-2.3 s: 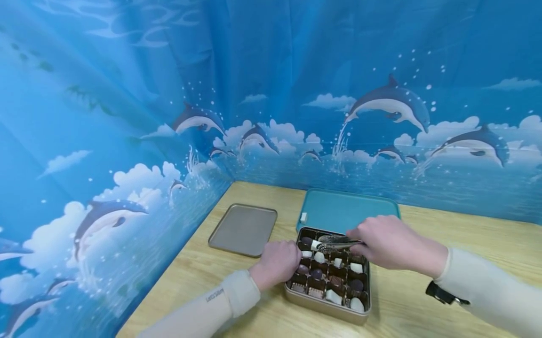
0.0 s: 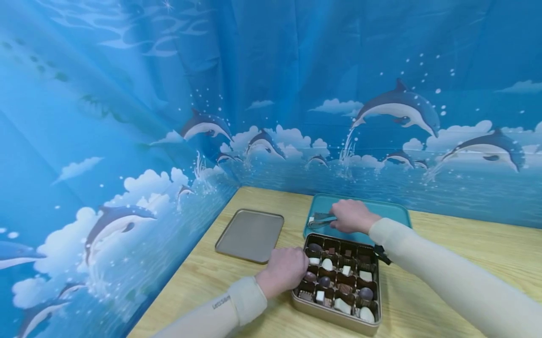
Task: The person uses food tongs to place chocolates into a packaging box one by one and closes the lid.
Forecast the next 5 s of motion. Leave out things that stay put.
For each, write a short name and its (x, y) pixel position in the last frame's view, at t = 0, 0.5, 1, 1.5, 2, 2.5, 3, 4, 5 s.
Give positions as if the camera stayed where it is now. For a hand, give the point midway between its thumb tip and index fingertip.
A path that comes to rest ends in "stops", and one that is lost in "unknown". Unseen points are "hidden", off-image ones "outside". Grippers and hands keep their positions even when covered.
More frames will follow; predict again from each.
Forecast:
metal food tongs: (327, 219) (332, 218) (341, 236) (344, 276) (340, 288) (351, 268) (394, 240) (402, 246) (413, 249)
white chocolate piece: (311, 220) (312, 217) (315, 235) (314, 272) (305, 285) (303, 292) stops
left hand: (297, 268) (297, 268) (298, 267) (299, 266) (299, 264) (299, 264) (300, 263) (299, 264) (271, 255)
right hand: (329, 222) (333, 220) (343, 237) (345, 273) (336, 284) (349, 266) (390, 240) (403, 252) (405, 253)

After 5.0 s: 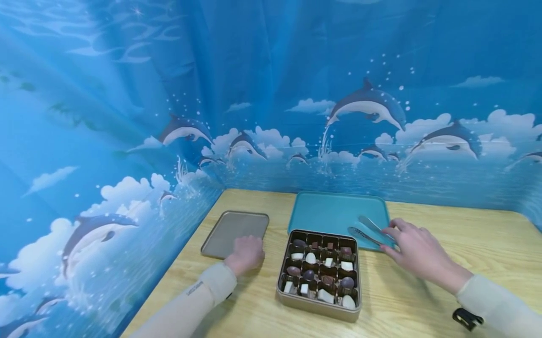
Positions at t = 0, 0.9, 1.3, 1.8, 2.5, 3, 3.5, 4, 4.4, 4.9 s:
square metal tin lid: (235, 235) (249, 206) (267, 199) (306, 213) (323, 248) (322, 263) (320, 266) stops
left hand: (256, 253) (247, 214) (250, 213) (272, 221) (281, 257) (281, 270) (279, 273) (278, 279) (284, 249) (292, 231)
right hand: (380, 242) (376, 244) (360, 245) (346, 216) (354, 231) (351, 248) (349, 251) (350, 249) (350, 238) (353, 246)

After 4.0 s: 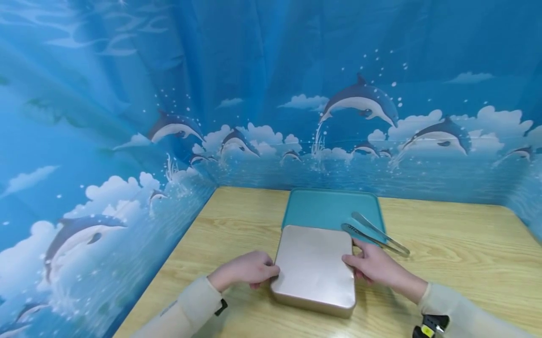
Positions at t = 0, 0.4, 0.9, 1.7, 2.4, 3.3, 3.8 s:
left hand: (273, 278) (279, 247) (286, 229) (287, 228) (281, 236) (269, 288) (271, 289)
right hand: (344, 246) (344, 235) (347, 243) (346, 242) (348, 236) (352, 303) (353, 303)

